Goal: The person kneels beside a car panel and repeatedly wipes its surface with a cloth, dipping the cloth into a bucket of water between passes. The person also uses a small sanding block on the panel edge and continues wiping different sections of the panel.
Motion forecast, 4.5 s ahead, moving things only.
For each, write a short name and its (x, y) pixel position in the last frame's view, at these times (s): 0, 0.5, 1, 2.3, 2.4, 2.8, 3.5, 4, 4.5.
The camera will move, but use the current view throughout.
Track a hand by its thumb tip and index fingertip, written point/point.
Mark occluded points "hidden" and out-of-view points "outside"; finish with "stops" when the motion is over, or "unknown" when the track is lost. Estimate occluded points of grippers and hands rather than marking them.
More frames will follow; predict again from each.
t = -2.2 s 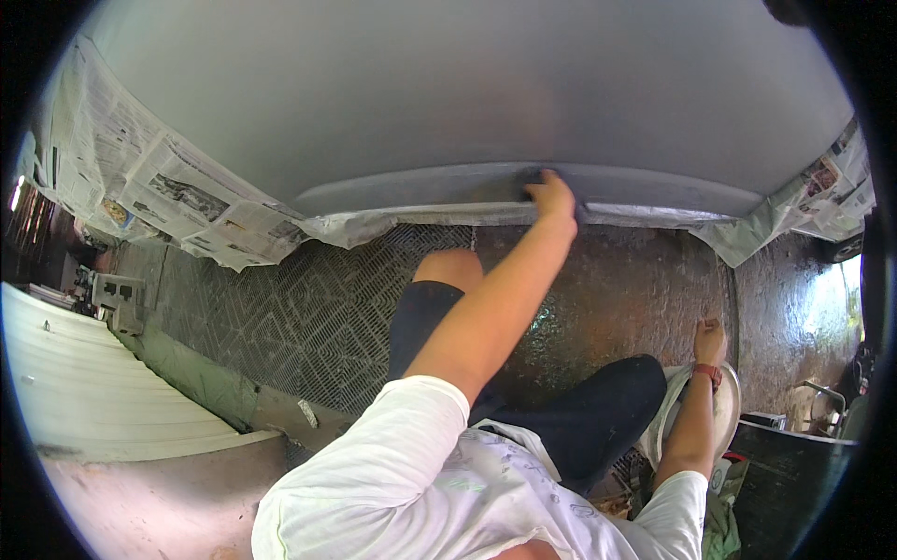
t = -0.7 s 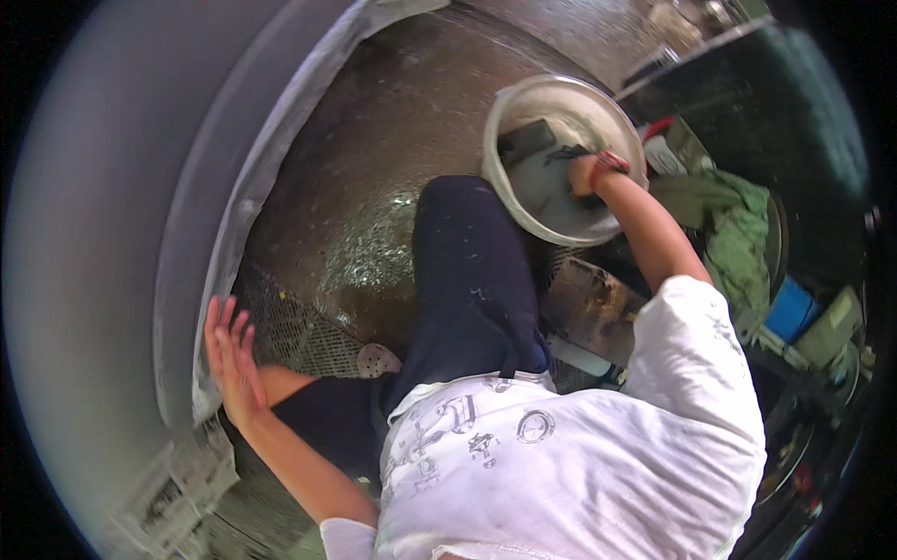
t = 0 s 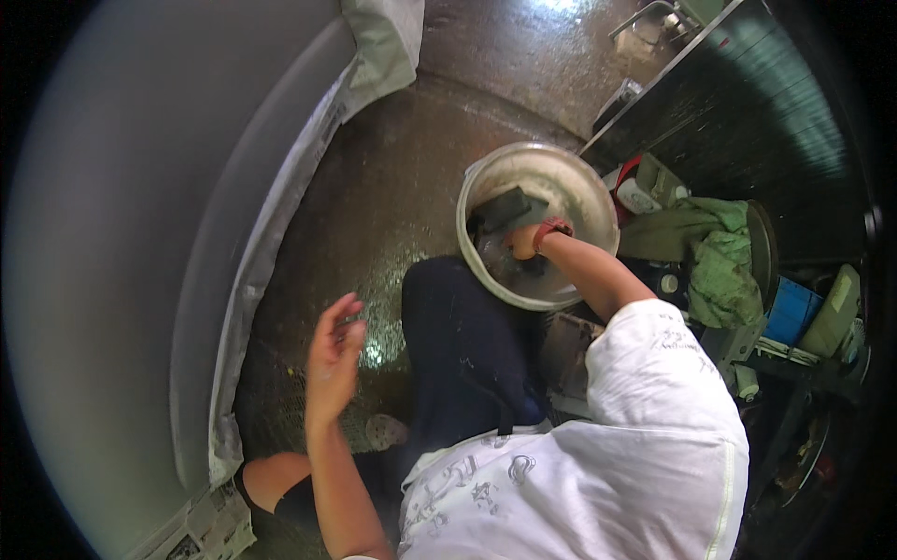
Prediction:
dark blue-grey cloth: (524, 252) (528, 224) (572, 198) (583, 219) (584, 225) (580, 216) (624, 232) (612, 195) (619, 203)
left hand: (361, 326)/(351, 296) (533, 240)/(528, 191) (564, 206)/(561, 177) (576, 223)/(572, 204) (579, 221)/(579, 198) (562, 252)/(575, 179) (617, 213)/(619, 200) (596, 194)/(595, 189) (582, 230)/(568, 203)
right hand: (520, 245)/(517, 242) (532, 230)/(522, 214) (585, 213)/(572, 206) (608, 207)/(568, 205) (606, 203)/(571, 202) (582, 206)/(573, 200) (641, 210)/(607, 186) (592, 204)/(591, 183) (583, 207)/(573, 166)

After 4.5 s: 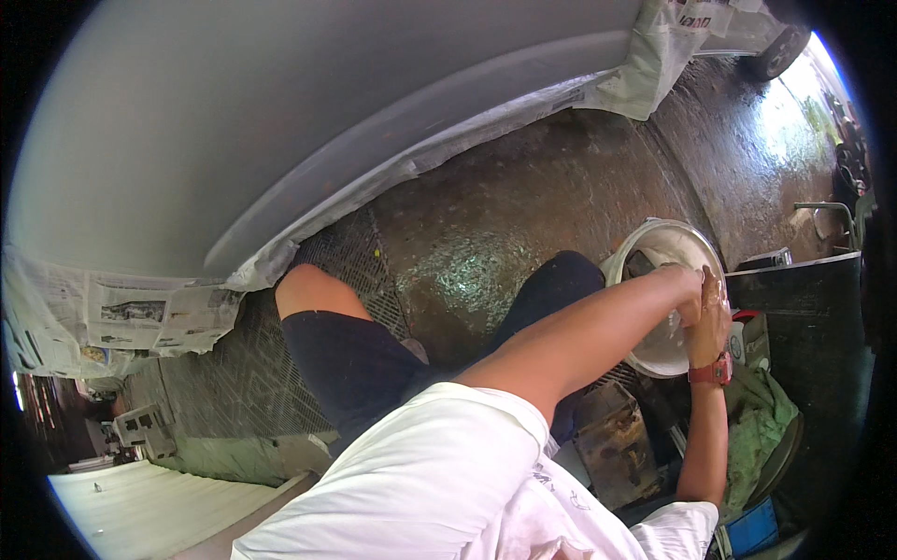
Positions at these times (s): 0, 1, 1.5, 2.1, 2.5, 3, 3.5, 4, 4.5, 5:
dark blue-grey cloth: (721, 320) (725, 342) (712, 310) (705, 262) (697, 228) (451, 246) (417, 273) (463, 164) (439, 155) (416, 147)
dark green-grey sandpaper pad: hidden hidden hidden hidden hidden hidden hidden (665, 309) (691, 277) (703, 285)
left hand: (681, 321)/(684, 294) (738, 329)/(756, 327) (713, 294)/(715, 290) (697, 297)/(702, 275) (684, 265)/(684, 213) (460, 232)/(458, 230) (432, 262)/(426, 247) (462, 172)/(440, 95) (424, 152)/(416, 76) (417, 146)/(401, 73)
right hand: (694, 304)/(710, 267) (742, 344)/(740, 305) (706, 305)/(708, 291) (706, 280)/(723, 263) (693, 256)/(709, 222) (651, 275)/(656, 266) (628, 329)/(641, 318) (677, 301)/(678, 292) (703, 285)/(703, 269) (713, 300)/(717, 289)

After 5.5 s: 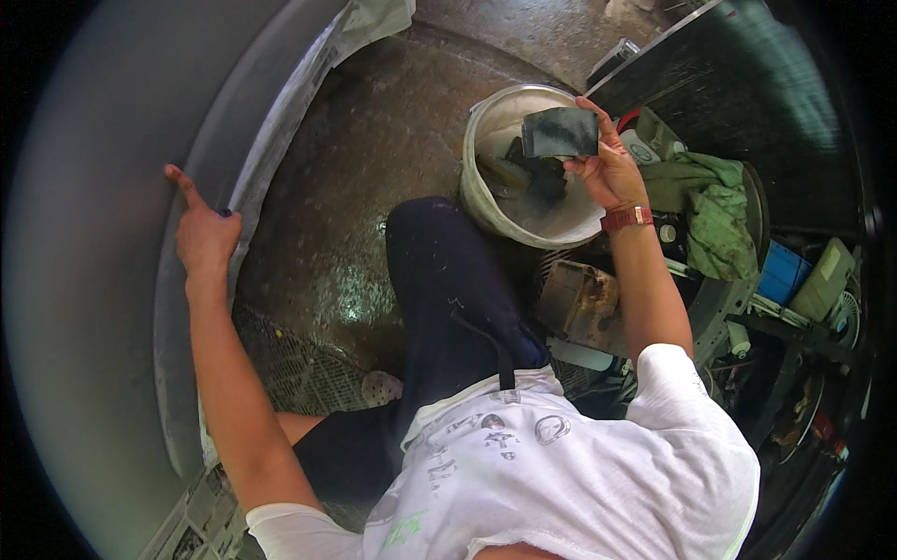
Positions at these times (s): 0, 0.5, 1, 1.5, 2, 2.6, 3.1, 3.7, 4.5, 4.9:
dark blue-grey cloth: (224, 216) (217, 230) (278, 363) (270, 355) (266, 349) (258, 366) (258, 374) (267, 390) (275, 381) (273, 379)
dark green-grey sandpaper pad: (561, 133) (549, 173) (558, 165) (552, 167) (421, 10) (321, 238) (347, 209) (198, 243) (220, 188) (146, 194)
left hand: (226, 216)/(167, 165) (216, 225)/(159, 183) (294, 361)/(235, 320) (286, 357)/(240, 315) (284, 351)/(241, 307) (272, 364)/(223, 329) (273, 372)/(225, 338) (281, 388)/(237, 357) (289, 381)/(246, 347) (287, 376)/(246, 344)
right hand: (593, 131)/(583, 102) (553, 153)/(547, 139) (539, 192)/(532, 183) (561, 171)/(559, 158) (435, 1)/outside (318, 237)/(304, 239) (334, 197)/(338, 189) (185, 259)/(202, 212) (204, 192)/(237, 159) (129, 219)/(154, 150)

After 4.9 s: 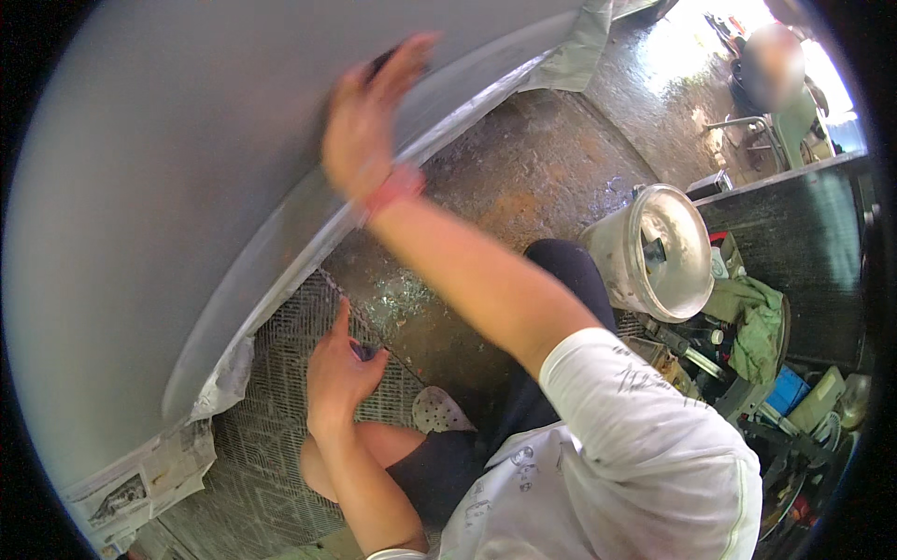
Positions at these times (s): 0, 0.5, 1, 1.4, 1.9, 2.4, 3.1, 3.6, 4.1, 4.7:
dark blue-grey cloth: (362, 353) (374, 351) hidden hidden hidden hidden (404, 347) (399, 345) (392, 287) (278, 305)
dark green-grey sandpaper pad: (378, 70) (263, 162) (450, 52) (274, 155) (227, 266) (431, 35) (364, 91) (316, 42) (432, 144) (649, 246)
left hand: (383, 356)/(342, 302) (387, 356)/(353, 306) (393, 362)/(356, 312) (430, 368)/(403, 315) (465, 347)/(440, 302) (419, 361)/(398, 305) (417, 360)/(389, 307) (415, 361)/(384, 309) (414, 289)/(396, 271) (257, 324)/(255, 307)
right hand: (344, 76)/(413, 40) (251, 213)/(243, 156) (445, 91)/(467, 42) (243, 200)/(248, 137) (251, 282)/(207, 300) (355, 49)/outside (416, 29)/(482, 5) (370, 4)/outside (472, 129)/(457, 110) (658, 266)/(663, 250)

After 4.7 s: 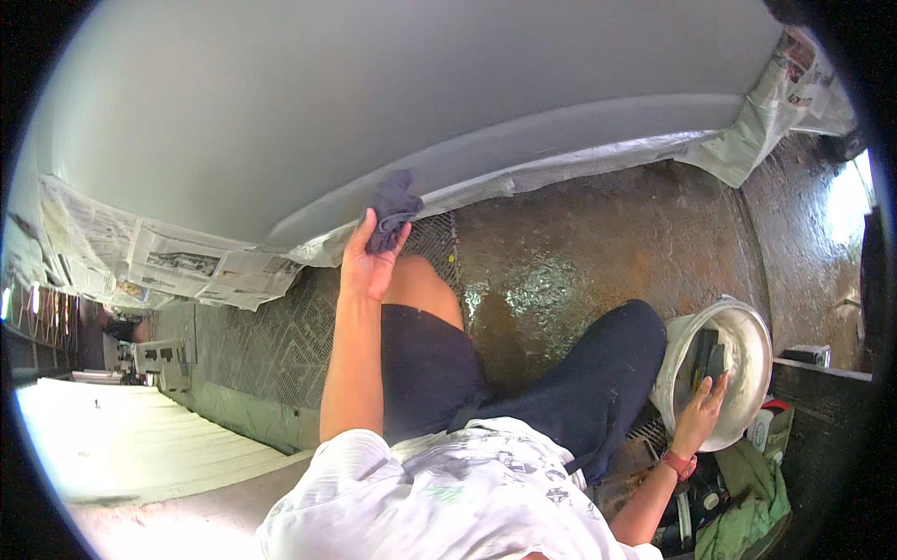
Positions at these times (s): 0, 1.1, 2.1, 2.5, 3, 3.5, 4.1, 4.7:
dark blue-grey cloth: (392, 210) (492, 130) (344, 79) outside (717, 44) (282, 188) (604, 57) (698, 66)
left hand: (371, 211)/(378, 203) (545, 120)/(490, 108) (399, 68)/(365, 30) (687, 26)/(719, 8) (707, 57)/(728, 43) (322, 174)/(288, 157) (618, 84)/(656, 75) (697, 88)/(715, 85)
right hand: (707, 381)/(723, 373) (712, 373)/(718, 379) (700, 386)/(707, 388) (687, 382)/(697, 384) (686, 383)/(698, 382) (695, 386)/(702, 386) (688, 385)/(699, 385) (687, 382)/(699, 382)

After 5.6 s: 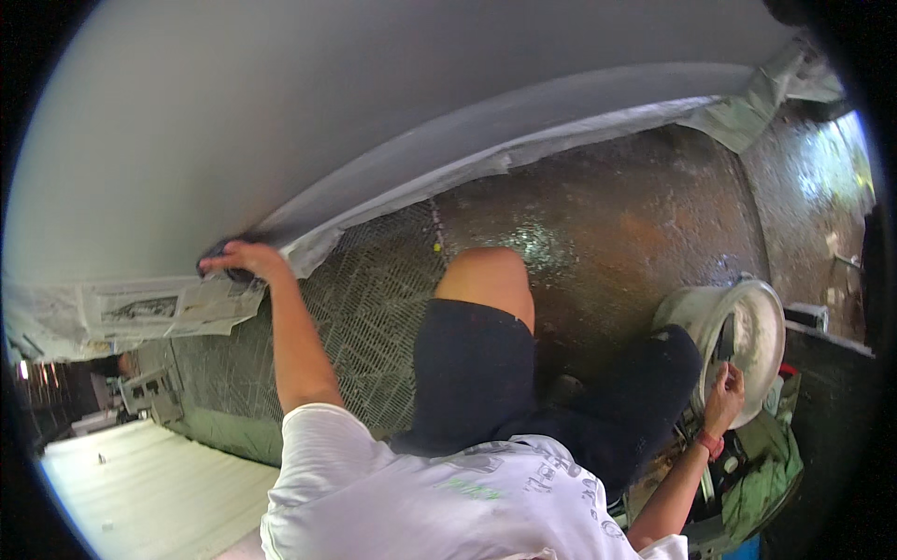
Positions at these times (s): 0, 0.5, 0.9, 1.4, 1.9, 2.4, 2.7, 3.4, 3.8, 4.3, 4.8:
dark blue-grey cloth: (231, 260) (336, 174) (498, 84) (391, 79) (518, 243) (513, 233) (478, 213) (425, 212) (432, 205) (459, 192) (313, 49)
dark green-grey sandpaper pad: (727, 337) (727, 337) (727, 337) (727, 337) (727, 311) (805, 285) (635, 211) (557, 73) (607, 65) (747, 314) (734, 362)
left hand: (225, 243)/(206, 262) (323, 158)/(316, 190) (519, 50)/(451, 74) (423, 84)/(426, 28) (487, 226)/(511, 177) (495, 210)/(516, 181) (462, 207)/(480, 171) (410, 204)/(424, 167) (416, 201)/(432, 163) (409, 175)/(423, 129) (379, 87)/(409, 47)
right hand: (726, 364)/(727, 365) (717, 364)/(719, 365) (714, 362)/(718, 361) (732, 355)/(732, 346) (720, 320)/(728, 310) (809, 289)/(829, 266) (652, 201)/(651, 189) (533, 100)/(578, 62) (555, 94)/(601, 56) (738, 320)/(763, 278) (710, 360)/(728, 348)

